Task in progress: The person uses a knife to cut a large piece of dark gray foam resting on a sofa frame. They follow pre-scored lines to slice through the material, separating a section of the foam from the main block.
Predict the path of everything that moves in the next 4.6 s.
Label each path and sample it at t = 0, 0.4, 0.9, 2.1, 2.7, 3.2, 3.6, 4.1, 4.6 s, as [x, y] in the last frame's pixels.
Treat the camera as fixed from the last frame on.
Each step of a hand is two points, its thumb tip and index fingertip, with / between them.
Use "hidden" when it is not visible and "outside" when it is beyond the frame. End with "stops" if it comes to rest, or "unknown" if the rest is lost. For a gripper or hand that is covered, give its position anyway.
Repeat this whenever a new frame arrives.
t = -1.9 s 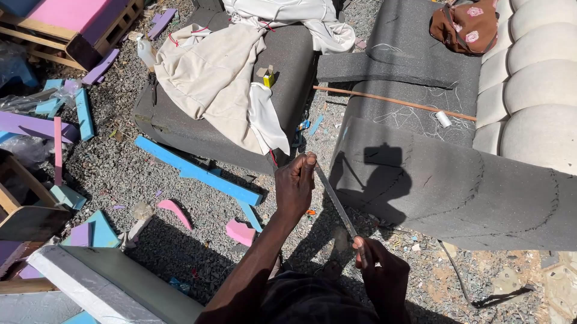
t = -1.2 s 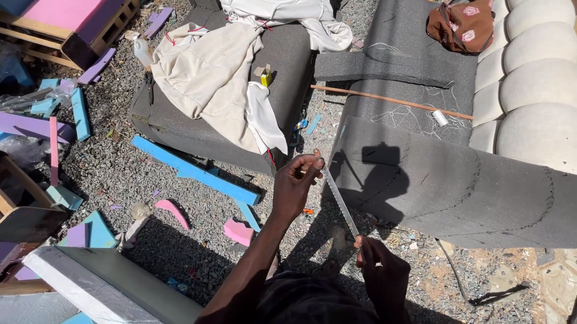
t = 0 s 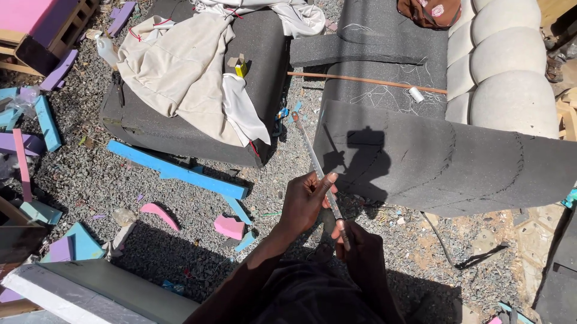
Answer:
thin metal blade knife with orange tip: [321, 177] [328, 172] [317, 177] [399, 84] [381, 54] [403, 151] [410, 183] [445, 205] [509, 210]
left hand: [334, 176]/[335, 195] [341, 185]/[346, 197] [326, 171]/[333, 211] [347, 138]/[346, 136] [378, 124]/[371, 131] [407, 133]/[403, 139] [438, 157]/[446, 157] [515, 181]/[536, 178] [513, 184]/[537, 181]
right hand: [340, 224]/[334, 241] [340, 222]/[335, 239] [326, 227]/[321, 248] [384, 133]/[382, 155] [381, 101]/[370, 105] [369, 154]/[363, 149] [378, 174]/[374, 172] [425, 199]/[427, 206] [483, 208]/[493, 211]

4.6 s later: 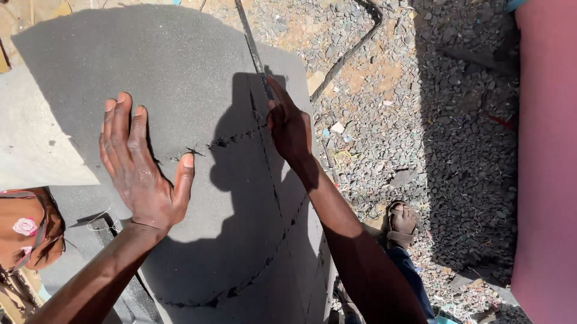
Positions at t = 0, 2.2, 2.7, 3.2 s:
thin metal blade knife with orange tip: [253, 50] [285, 212] [287, 232] [293, 249]
right hand: [274, 104]/[270, 80] [292, 229]/[287, 211] [297, 261]/[293, 242] [301, 270]/[299, 251]

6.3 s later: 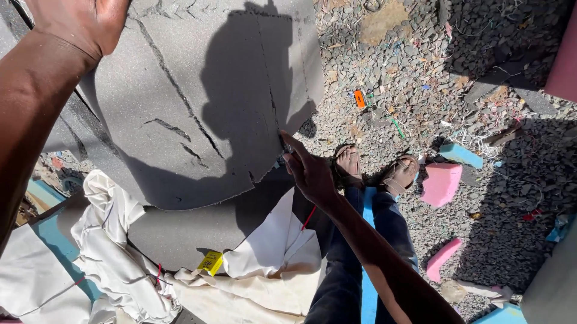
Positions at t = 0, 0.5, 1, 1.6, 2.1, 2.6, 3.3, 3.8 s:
thin metal blade knife with orange tip: [283, 144] [289, 167] [344, 170] outside outside outside [300, 147] [364, 195]
right hand: [291, 158]/[286, 136] [297, 187]/[293, 166] [363, 210]/[357, 186] outside outside outside [321, 177]/[311, 158] [386, 222]/[374, 203]

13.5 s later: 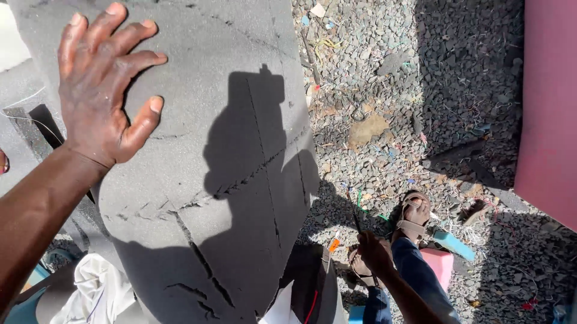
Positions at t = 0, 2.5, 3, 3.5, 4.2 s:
thin metal blade knife with orange tip: [355, 217] [320, 215] [365, 213] [381, 262] [338, 303]
left hand: [159, 99]/[162, 57] [157, 112]/[158, 69] [235, 92]/[219, 74] [144, 316]/[149, 312] outside
right hand: [365, 243]/[362, 240] [340, 222]/[350, 235] [376, 223]/[382, 227] [403, 276]/[412, 281] [357, 314]/[369, 316]

